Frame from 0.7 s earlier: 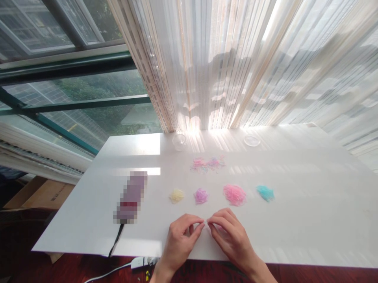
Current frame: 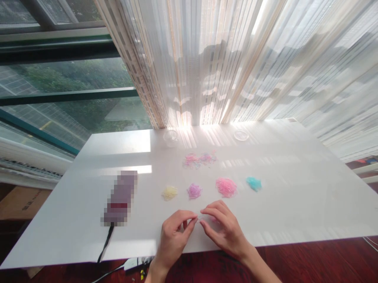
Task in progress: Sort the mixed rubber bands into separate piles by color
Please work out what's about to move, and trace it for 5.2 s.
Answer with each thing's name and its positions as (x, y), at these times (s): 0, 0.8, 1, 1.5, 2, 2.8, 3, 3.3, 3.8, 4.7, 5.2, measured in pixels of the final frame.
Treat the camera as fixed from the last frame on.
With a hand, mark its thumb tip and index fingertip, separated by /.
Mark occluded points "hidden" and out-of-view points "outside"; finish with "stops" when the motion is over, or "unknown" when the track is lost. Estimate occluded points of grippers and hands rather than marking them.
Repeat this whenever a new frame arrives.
teal rubber band: hidden (201, 217) (201, 218) (200, 218) (201, 220) (270, 190) (270, 191) (264, 188) hidden hidden hidden
left hand: (194, 219)/(197, 220) (196, 218)/(199, 219) (196, 217)/(199, 219) (196, 219)/(199, 220) (196, 221)/(199, 222) (197, 219)/(199, 214) (197, 218)/(199, 213) (197, 217)/(199, 213) (193, 217)/(200, 215) (198, 220)/(202, 223) (202, 221)/(205, 224)
right hand: (204, 220)/(200, 213) (206, 216)/(203, 217) (206, 217)/(203, 218) (204, 218)/(200, 218) (204, 218)/(203, 222) (273, 191)/(271, 190) (274, 192)/(270, 192) (267, 192)/(263, 189) (270, 193)/(267, 191) (212, 228)/(208, 224) (211, 222)/(206, 218)

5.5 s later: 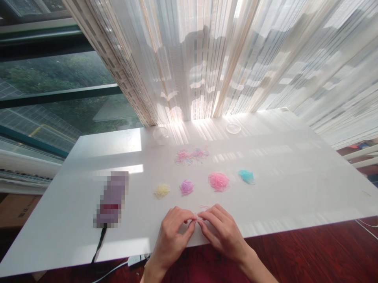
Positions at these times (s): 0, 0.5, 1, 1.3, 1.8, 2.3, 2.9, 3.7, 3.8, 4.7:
yellow rubber band: (197, 218) (198, 218) (192, 217) (162, 198) (158, 191) hidden hidden hidden hidden hidden
left hand: (193, 219)/(196, 222) (195, 221)/(197, 219) (189, 219)/(191, 221) (159, 201)/(160, 201) (154, 193)/(156, 194) (156, 207)/(157, 202) (191, 214)/(195, 216) (194, 219)/(196, 219) (194, 219)/(196, 219) (196, 222)/(199, 221)
right hand: (201, 221)/(197, 219) (203, 220)/(197, 222) (202, 221)/(199, 225) (203, 221)/(200, 226) (204, 221)/(200, 225) (205, 220)/(201, 224) (210, 216)/(205, 220) (204, 220)/(200, 220) (204, 220)/(200, 220) (208, 220)/(204, 222)

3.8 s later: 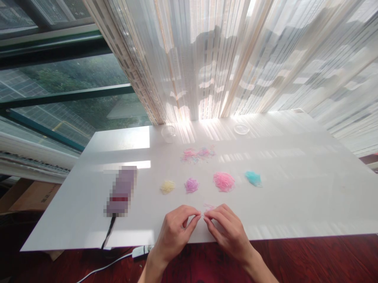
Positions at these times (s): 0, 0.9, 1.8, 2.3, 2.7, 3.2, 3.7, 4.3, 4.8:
purple rubber band: (202, 215) (205, 216) (205, 217) (204, 214) (204, 214) (185, 202) (189, 202) (189, 189) (188, 187)
left hand: (198, 216)/(200, 216) (199, 219)/(203, 218) (201, 218)/(202, 219) (201, 215)/(203, 216) (201, 215)/(203, 217) (183, 203)/(183, 205) (188, 203)/(188, 205) (188, 190)/(188, 191) (186, 190)/(188, 188)
right hand: (208, 217)/(204, 217) (211, 218)/(208, 219) (211, 218)/(207, 219) (211, 217)/(207, 217) (211, 217)/(207, 216) (228, 209)/(223, 206) stops

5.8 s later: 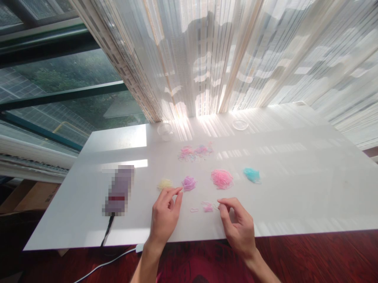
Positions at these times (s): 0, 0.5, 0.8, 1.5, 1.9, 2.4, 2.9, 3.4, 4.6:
pink rubber band: (194, 210) (195, 210) (196, 210) (201, 212) (202, 212) (203, 211) (202, 211) (206, 211) (232, 191)
left hand: (180, 194)/(183, 188) (190, 209)/(193, 212) (192, 211)/(195, 212) (196, 213)/(197, 213) (197, 214)/(199, 214) (198, 214)/(199, 213) (198, 213)/(198, 213) (199, 213)/(200, 211) (201, 209)/(203, 203)
right hand: (223, 205)/(218, 204) (215, 204)/(210, 203) (207, 213)/(202, 207) (208, 215)/(203, 212) (208, 214)/(203, 213) (208, 214)/(205, 213) (209, 214)/(206, 216) (213, 211)/(210, 213) (235, 193)/(233, 196)

